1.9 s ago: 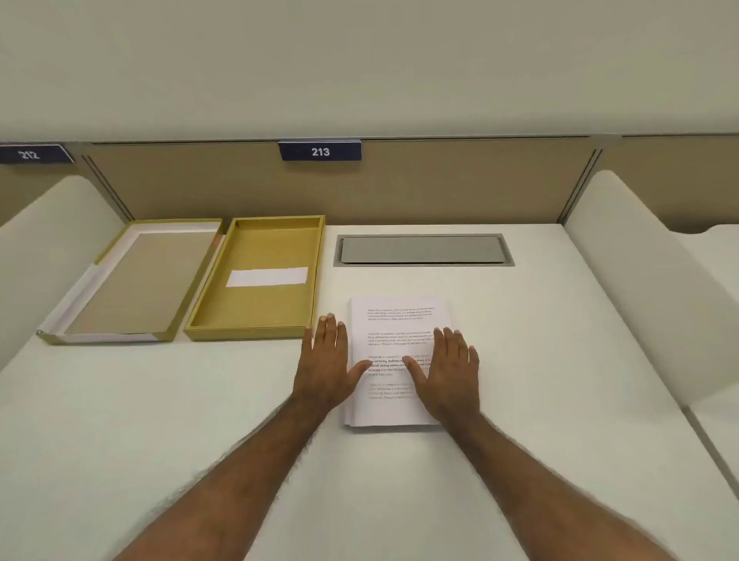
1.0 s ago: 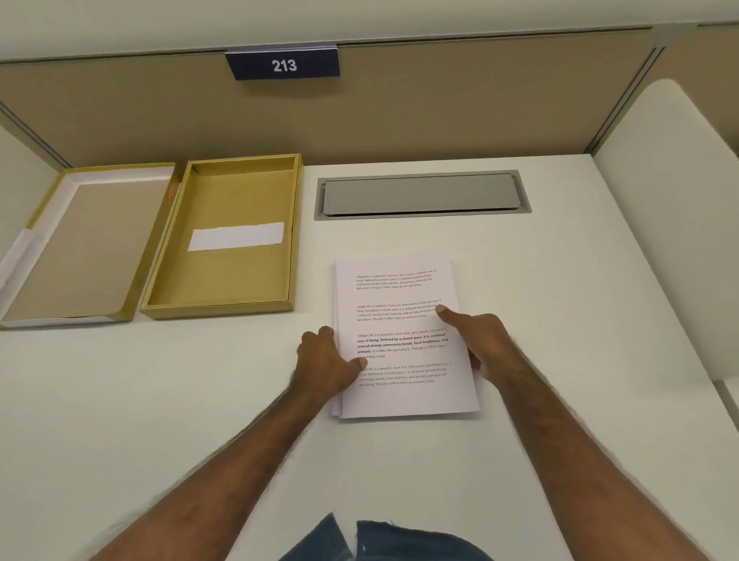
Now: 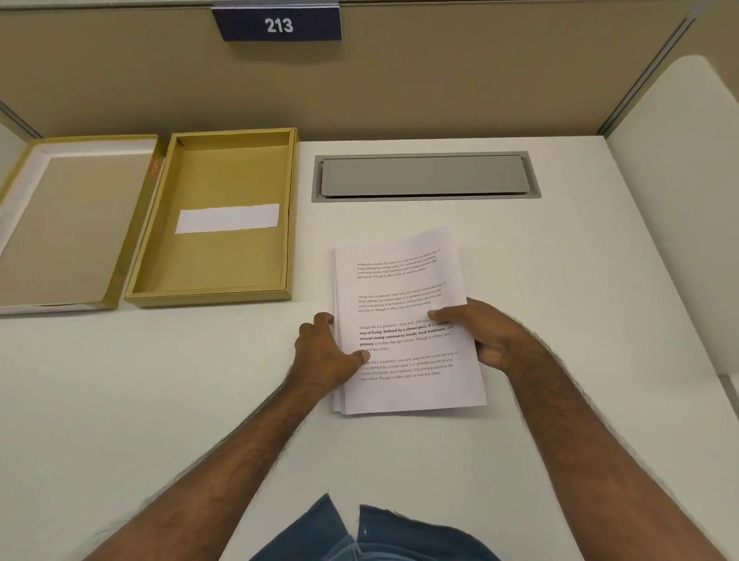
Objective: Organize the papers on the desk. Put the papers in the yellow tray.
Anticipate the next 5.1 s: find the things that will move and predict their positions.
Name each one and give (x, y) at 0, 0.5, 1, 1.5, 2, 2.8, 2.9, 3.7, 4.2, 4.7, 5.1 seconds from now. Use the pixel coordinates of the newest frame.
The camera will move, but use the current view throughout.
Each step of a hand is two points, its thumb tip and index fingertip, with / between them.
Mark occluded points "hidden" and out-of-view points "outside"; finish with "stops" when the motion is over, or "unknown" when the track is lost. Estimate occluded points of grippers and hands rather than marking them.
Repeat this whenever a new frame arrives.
stack of printed white papers: (404, 320) (410, 282) (415, 283) (421, 278) (408, 267) (421, 273) (421, 273) (416, 269) (397, 358) (222, 288) (101, 192)
left hand: (367, 354)/(329, 322) (352, 260)/(351, 266) (363, 289)/(340, 260) (373, 278)/(338, 229) (371, 287)/(342, 239) (372, 306)/(357, 265) (370, 306)/(356, 268) (365, 330)/(356, 297) (357, 388)/(361, 366) (235, 332)/(236, 304) (162, 245)/(171, 232)
right hand: (431, 321)/(423, 308) (437, 300)/(430, 273) (453, 306)/(459, 276) (455, 291)/(484, 243) (453, 293)/(479, 247) (464, 304)/(482, 260) (467, 302)/(481, 261) (459, 330)/(462, 308) (445, 383)/(436, 357) (352, 322)/(343, 298) (258, 244)/(259, 228)

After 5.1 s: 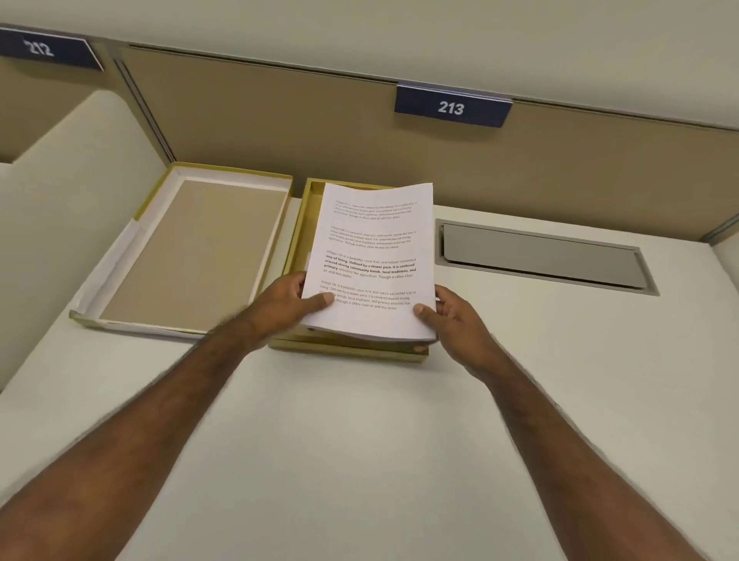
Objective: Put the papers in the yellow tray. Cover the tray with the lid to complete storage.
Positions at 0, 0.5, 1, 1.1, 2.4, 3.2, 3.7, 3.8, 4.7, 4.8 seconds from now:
stack of printed white papers: (372, 259) (333, 242) (331, 241) (331, 241) (246, 260) (246, 260) (246, 260) (246, 260) hidden hidden
yellow box lid with white panel: (193, 250) (193, 250) (193, 250) (193, 250) (193, 250) (172, 229) (313, 201) (329, 218) (359, 249) (359, 250)
left hand: (334, 296)/(333, 282) (325, 287)/(315, 278) (334, 279)/(312, 272) (336, 264)/(317, 260) (157, 346)/(170, 351) (176, 307)/(161, 296) (240, 307)/(226, 273) (249, 309)/(244, 271) (307, 313)/(268, 273) (305, 309)/(267, 273)
right hand: (420, 309)/(415, 290) (392, 292)/(394, 284) (376, 273)/(400, 273) (373, 261)/(401, 258) (200, 348)/(202, 318) (188, 292)/(194, 279) (340, 176)/(304, 198) (378, 178)/(339, 194) (426, 289)/(414, 290) (427, 292)/(414, 295)

